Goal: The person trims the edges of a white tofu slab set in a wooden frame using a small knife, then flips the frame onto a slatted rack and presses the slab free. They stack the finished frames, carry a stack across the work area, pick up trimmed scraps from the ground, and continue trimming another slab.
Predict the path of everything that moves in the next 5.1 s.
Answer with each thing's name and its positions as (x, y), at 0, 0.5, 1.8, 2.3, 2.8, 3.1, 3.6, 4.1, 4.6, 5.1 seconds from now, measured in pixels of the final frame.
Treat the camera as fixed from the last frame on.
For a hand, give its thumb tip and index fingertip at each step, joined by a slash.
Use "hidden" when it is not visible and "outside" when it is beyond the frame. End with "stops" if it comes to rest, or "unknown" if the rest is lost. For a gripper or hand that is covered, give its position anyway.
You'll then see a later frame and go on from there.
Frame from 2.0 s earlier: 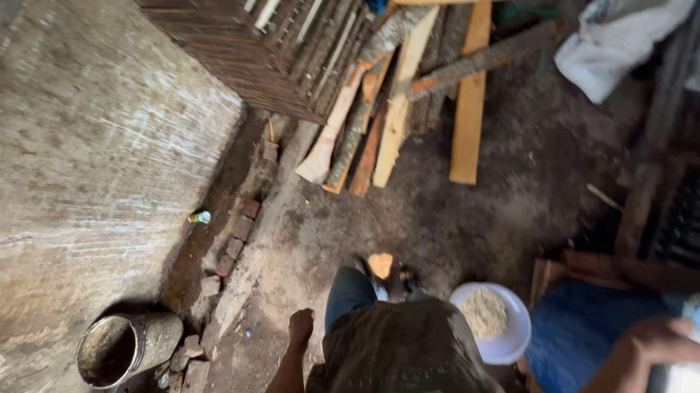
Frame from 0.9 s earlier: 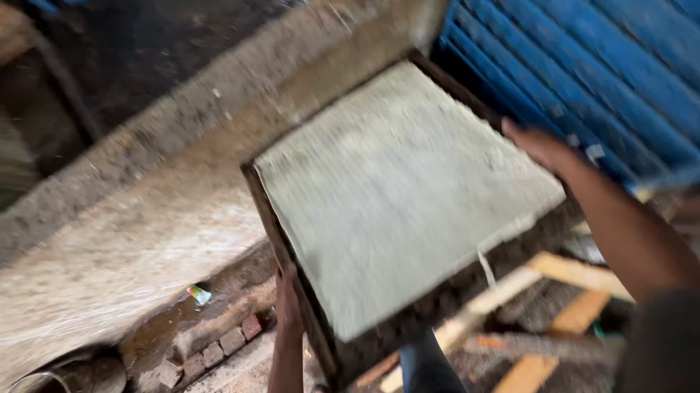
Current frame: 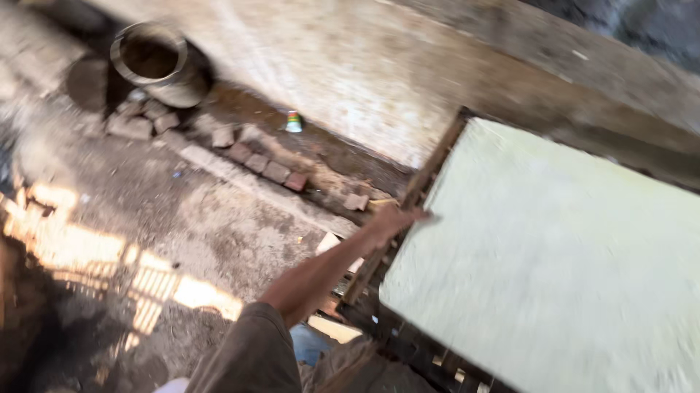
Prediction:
wooden tray with white tofu slab: (558, 267) (253, 168) outside outside outside outside outside stops
left hand: (426, 221)/(421, 218) (145, 225)/(149, 202) outside outside outside outside outside outside outside outside
right hand: outside/(671, 281) (412, 209)/(427, 206) outside outside outside outside outside outside outside outside

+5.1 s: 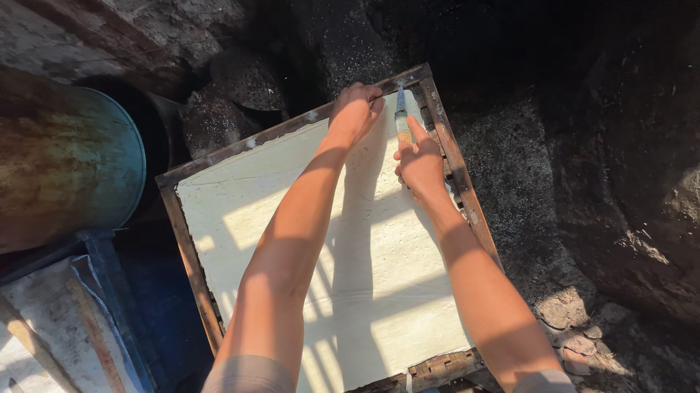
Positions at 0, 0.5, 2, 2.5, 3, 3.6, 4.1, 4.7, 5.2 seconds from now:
small wooden-handled knife: (404, 127) (374, 137) (430, 292) (453, 284) (333, 197) (203, 185) (214, 203) (257, 324) outside
left hand: (384, 98)/(384, 88) (369, 100)/(374, 96) (347, 112)/(329, 106) (342, 145)/(341, 139) (331, 248)/(310, 221) (205, 195)/(198, 194) (202, 196)/(197, 191) (251, 315)/(245, 311) outside
right hand: (404, 147)/(411, 117) (375, 157)/(382, 128) (438, 312)/(440, 277) (459, 305)/(456, 269) (343, 207)/(336, 188) (218, 186)/(206, 170) (227, 203)/(220, 191) (278, 323)/(266, 307) outside/(297, 382)

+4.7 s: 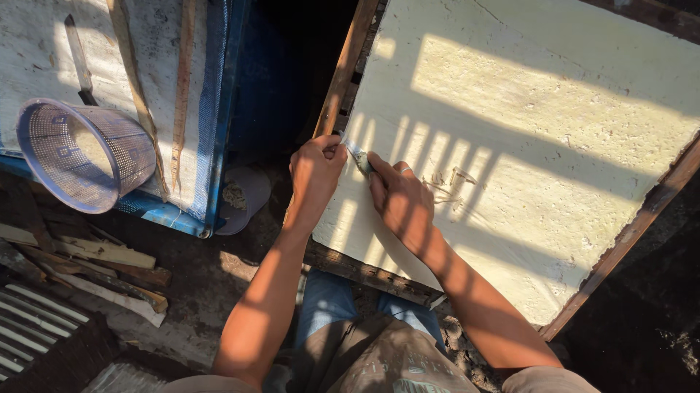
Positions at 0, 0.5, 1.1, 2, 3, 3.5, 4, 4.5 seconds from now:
small wooden-handled knife: (364, 165) (343, 244) (446, 232) (519, 223) (621, 91) (597, 121) (543, 204) (487, 275)
left hand: (344, 148)/(336, 140) (318, 237)/(308, 228) (349, 197)/(333, 176) (430, 16)/outside (436, 122)/(447, 94) (457, 142)/(470, 122) (606, 138)/(663, 92) (580, 214)/(595, 198)
right hand: (374, 177)/(371, 155) (356, 254)/(350, 232) (455, 238)/(447, 218) (525, 231)/(513, 206) (641, 84)/(629, 71) (608, 113)/(600, 104) (554, 202)/(547, 189) (496, 275)/(491, 259)

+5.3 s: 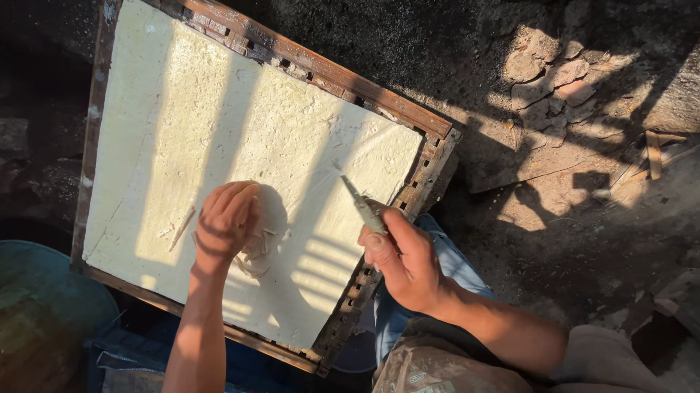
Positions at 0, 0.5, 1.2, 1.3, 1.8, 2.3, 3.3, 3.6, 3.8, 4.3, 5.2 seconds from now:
small wooden-handled knife: (370, 216) (444, 202) (396, 174) (392, 173) (397, 170) (335, 228) (376, 254) (352, 295) (334, 331) (366, 270) (424, 147)
left hand: (250, 201)/(252, 190) (362, 267)/(347, 245) (282, 236)/(252, 221) (292, 249)/(267, 234) (363, 265)/(347, 253) (373, 228)/(364, 215) (364, 245)/(357, 238) (340, 290)/(335, 288) (325, 325)/(318, 324) (341, 303)/(330, 296) (400, 247)/(378, 213)
right hand: (372, 237)/(361, 221) (439, 219)/(445, 193) (384, 186)/(405, 161) (377, 182)/(401, 157) (378, 183)/(399, 173) (332, 245)/(339, 208) (392, 259)/(381, 243) (372, 301)/(358, 288) (353, 336)/(338, 323) (382, 255)/(357, 252) (427, 159)/(427, 146)

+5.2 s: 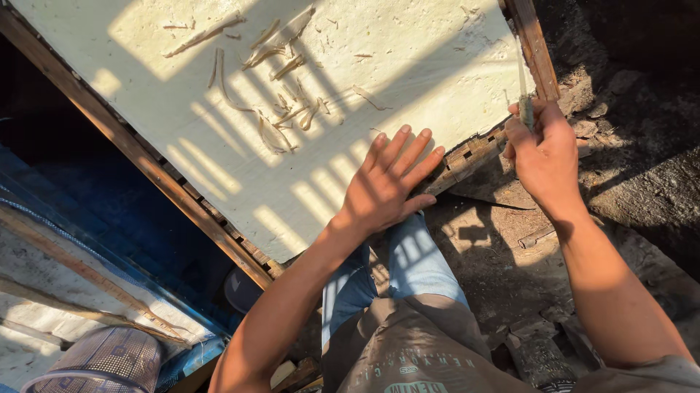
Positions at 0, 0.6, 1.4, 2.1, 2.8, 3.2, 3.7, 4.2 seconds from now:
small wooden-handled knife: (526, 107) (445, 29) (439, 25) stops
slatted metal cutting guide: hidden hidden hidden hidden (229, 222) (229, 222) (245, 208) (255, 207)
bunch of tofu trimmings: (276, 93) (276, 93) (292, 106) (295, 156) (220, 386) hidden hidden hidden
left hand: (426, 199)/(435, 152) (261, 125)/(200, 115) (268, 109)/(257, 87) (265, 162)/(277, 112) outside/(236, 385) (269, 290)/(268, 288) (295, 224)/(280, 214) (282, 226)/(292, 224)
right hand: (510, 123)/(512, 112) (416, 62)/(434, 8) (254, 76)/(215, 57) (319, 144)/(299, 120) outside (295, 117)/(279, 91) (332, 165)/(312, 156) (263, 367)/(239, 377)

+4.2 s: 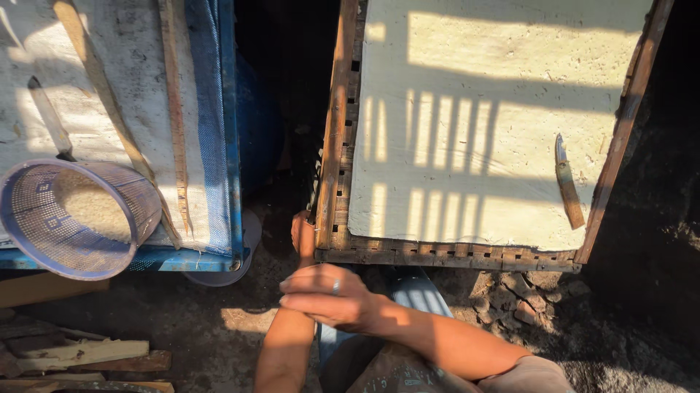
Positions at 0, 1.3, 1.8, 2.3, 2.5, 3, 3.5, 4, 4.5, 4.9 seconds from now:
small wooden-handled knife: (567, 181) outside (618, 211) (600, 207) (606, 214) (564, 243) (569, 235) (532, 280) (430, 226) (373, 208)
slatted metal cutting guide: (316, 183) (521, 87) (476, 154) (463, 162) (460, 169) (459, 170) (471, 169) (480, 137) (477, 121) (477, 121)
left hand: (307, 213)/(312, 218) outside (305, 167)/(305, 164) (309, 165)/(307, 153) (325, 184)/(311, 166) (337, 232)/(341, 204) (346, 235)/(347, 206) (429, 239)/(434, 226) (435, 236)/(438, 226) (437, 235)/(439, 218)
right hand: (297, 304)/(287, 298) outside (603, 198)/(594, 214) (586, 195)/(583, 207) (598, 217)/(602, 200) (548, 245)/(556, 220) (553, 247)/(561, 221) (519, 268)/(490, 244) (400, 224)/(390, 214) (358, 211)/(352, 204)

